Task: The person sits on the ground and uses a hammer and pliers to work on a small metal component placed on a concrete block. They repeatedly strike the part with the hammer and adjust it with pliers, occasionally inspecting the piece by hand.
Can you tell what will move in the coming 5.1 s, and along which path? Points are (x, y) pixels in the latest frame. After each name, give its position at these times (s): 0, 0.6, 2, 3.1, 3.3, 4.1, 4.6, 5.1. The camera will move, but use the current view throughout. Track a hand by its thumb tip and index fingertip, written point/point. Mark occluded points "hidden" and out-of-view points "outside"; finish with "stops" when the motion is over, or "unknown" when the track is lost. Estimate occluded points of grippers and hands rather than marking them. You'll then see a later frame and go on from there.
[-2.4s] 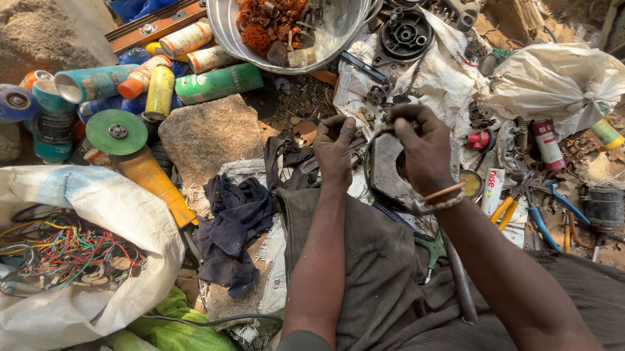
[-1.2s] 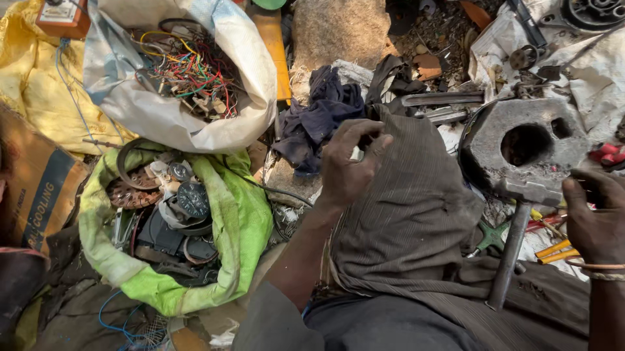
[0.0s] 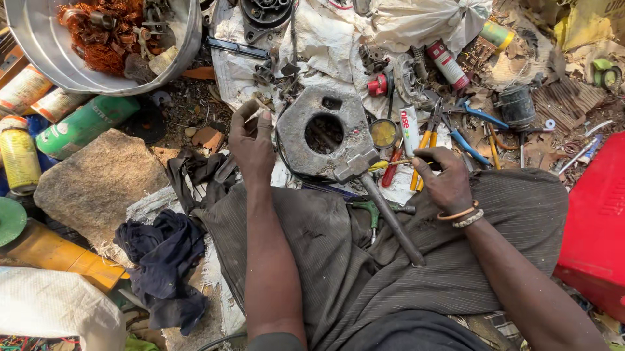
yellow-handled pliers: (427, 142) (427, 142) (427, 142) (427, 142) (427, 142) (445, 144) (371, 162) (357, 155)
small brass and metal fitting: hidden hidden (296, 118) (327, 129) (323, 133) (327, 118) stops
left hand: (265, 119)/(254, 110) (199, 114)/(196, 110) (284, 114)/(302, 108) (322, 130)/(321, 123) (327, 122)/(325, 134) (320, 119)/(327, 112) (321, 118)/(330, 111) (330, 123)/(334, 113)
right hand: (412, 163)/(416, 154) (292, 71)/(292, 61) (316, 116)/(311, 106) (332, 139)/(333, 129) (331, 152)/(334, 141) (429, 156)/(429, 143) (369, 172)/(368, 143) (361, 173)/(361, 139)

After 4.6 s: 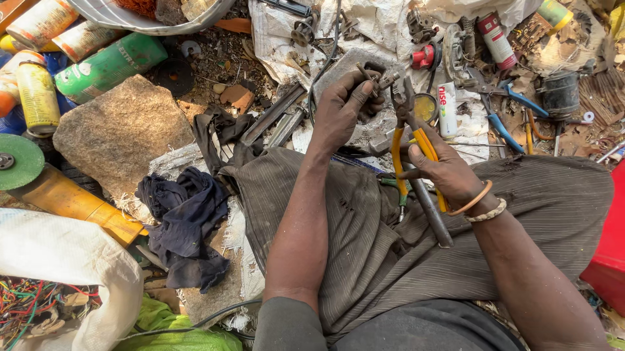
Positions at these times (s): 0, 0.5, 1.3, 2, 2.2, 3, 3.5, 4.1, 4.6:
steel hammer: (419, 188) (419, 188) (419, 188) (419, 188) (419, 188) (419, 188) (419, 188) (418, 170) (413, 160)
yellow-handled pliers: (411, 138) (395, 130) (422, 129) (418, 123) (408, 132) (404, 133) (447, 121) (461, 129) (461, 129)
small brass and metal fitting: (377, 80) (375, 84) (387, 79) (380, 78) (380, 92) (376, 94) (368, 118) (345, 126) (361, 78)
left hand: (369, 85)/(377, 80) (378, 92)/(381, 82) (384, 81)/(387, 78) (384, 85)/(386, 84) (375, 80)/(378, 88) (360, 76)/(375, 98) (365, 106)/(361, 112) (347, 121)/(340, 117) (353, 81)/(353, 77)
right hand: (412, 148)/(410, 118) (402, 149)/(406, 113) (400, 143)/(404, 119) (412, 138)/(421, 108) (397, 147)/(413, 116) (404, 147)/(409, 118) (446, 134)/(445, 112) (394, 177)/(394, 166) (397, 172)/(395, 165)

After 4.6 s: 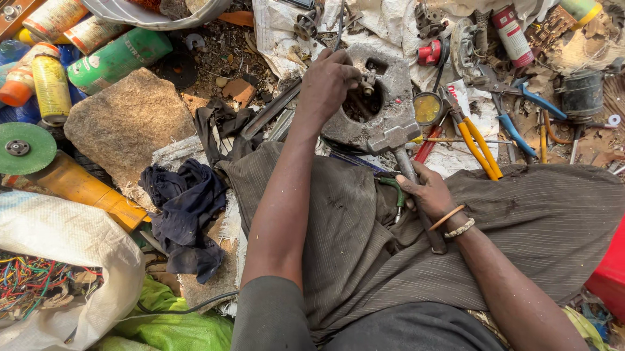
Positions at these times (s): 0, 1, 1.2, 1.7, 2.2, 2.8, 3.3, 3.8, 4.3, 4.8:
steel hammer: (407, 174) (400, 79) (403, 78) (417, 52) (426, 53) (391, 158) stops
small brass and metal fitting: (366, 82) (367, 69) (367, 71) (366, 68) (367, 71) (369, 43) outside hidden hidden hidden
small metal sleeve piece: hidden hidden hidden hidden hidden hidden hidden (369, 48) (396, 61) hidden
left hand: (358, 85)/(359, 81) (360, 74)/(359, 69) (361, 67)/(360, 64) (355, 66)/(355, 67) (355, 68)/(356, 66) (357, 50)/(364, 44) (286, 6)/(303, 1) (307, 10)/(318, 7) (345, 30)/(366, 53) (255, 165)/(262, 170)
right hand: (398, 180)/(398, 171) (408, 108)/(424, 77) (413, 109)/(434, 78) (422, 86)/(439, 58) (425, 89)/(447, 63) (409, 100)/(410, 94) (364, 52)/(363, 42) (379, 46)/(368, 32) (380, 68)/(392, 50) (378, 178)/(378, 164)

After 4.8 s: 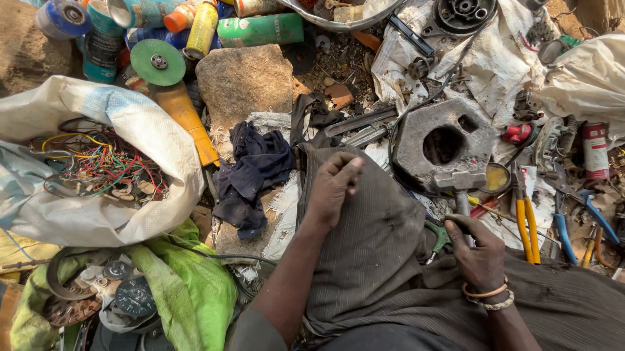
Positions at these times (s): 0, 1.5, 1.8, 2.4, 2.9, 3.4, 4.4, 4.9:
steel hammer: (462, 207) (462, 207) (462, 207) (462, 207) (462, 207) (470, 202) (487, 192) (490, 171)
coiled metal heating element: (418, 67) (418, 67) (430, 65) (464, 110) (459, 120) (442, 140) (406, 151) (399, 151)
left hand: (358, 161)/(360, 169) (401, 69)/(401, 70) (399, 68)/(397, 71) (457, 102)/(463, 100) (452, 118)/(445, 119) (431, 157)/(441, 114) (386, 151)/(387, 141) (383, 157)/(383, 148)
right hand: (448, 222)/(452, 212) (446, 97)/(452, 81) (424, 75)/(426, 59) (498, 106)/(471, 109) (456, 151)/(462, 138) (451, 165)/(453, 151) (464, 212)/(484, 195) (461, 193)/(488, 174)

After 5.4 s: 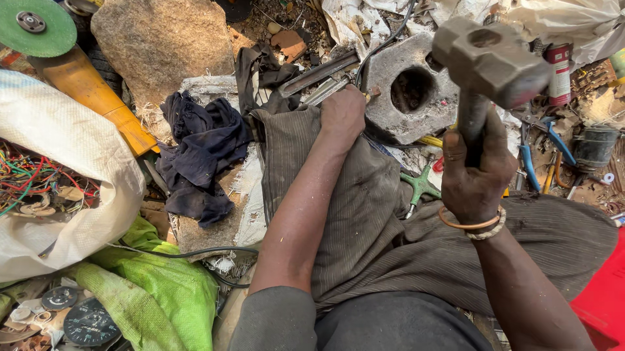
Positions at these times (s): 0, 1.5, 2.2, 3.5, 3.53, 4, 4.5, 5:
steel hammer: (475, 109) (483, 110) (419, 126) (429, 95) (439, 84) (433, 95) (443, 85) (485, 64)
coiled metal heating element: (367, 96) (367, 98) (364, 102) (371, 74) (373, 68) (373, 80) (373, 72) (371, 72)
left hand: (352, 107)/(348, 98) (350, 110)/(350, 105) (349, 111)/(350, 100) (349, 80)/(352, 71) (349, 80)/(352, 71) (350, 82)/(352, 73) stops
right hand: (445, 137)/(470, 114) (439, 134)/(451, 122) (415, 141)/(432, 142) (421, 113)/(438, 116) (429, 114)/(446, 118) (427, 120)/(442, 125) (434, 116)/(452, 117) (460, 104)/(476, 110)

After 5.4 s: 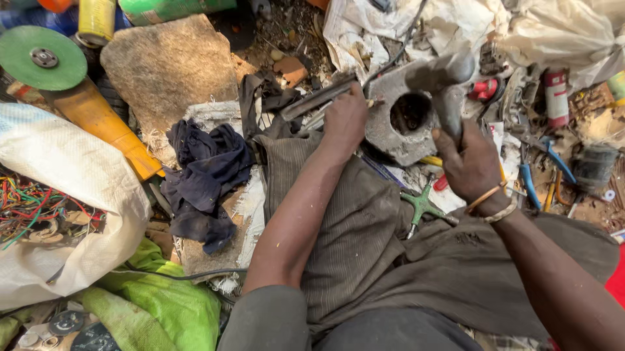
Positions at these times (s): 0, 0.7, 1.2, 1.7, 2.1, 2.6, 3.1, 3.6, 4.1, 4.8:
steel hammer: (447, 107) (437, 163) (445, 179) stops
flat steel bar: (317, 98) (317, 98) (317, 98) (317, 98) (317, 98) (301, 100) (416, 41) (446, 75) (433, 54) (432, 68)
coiled metal heating element: (370, 102) (376, 99) (380, 91) (375, 92) (379, 89) (380, 83) (390, 89) (389, 86) hidden hidden
left hand: (350, 113)/(349, 95) (384, 111)/(366, 81) (394, 114)/(376, 82) (389, 110)/(372, 72) (365, 106)/(371, 80) (382, 98)/(375, 72) (374, 102)/(376, 80) (376, 102)/(389, 70) (392, 100)/(407, 69) (385, 100)/(401, 66)
right hand: (433, 137)/(447, 140) (429, 171)/(425, 175) (452, 176)/(465, 168) (417, 131)/(423, 123) (363, 98)/(363, 85) (312, 96)/(316, 93) (419, 62)/(421, 41) (452, 83)/(458, 70) (442, 66)/(445, 62) (434, 73)/(441, 46)

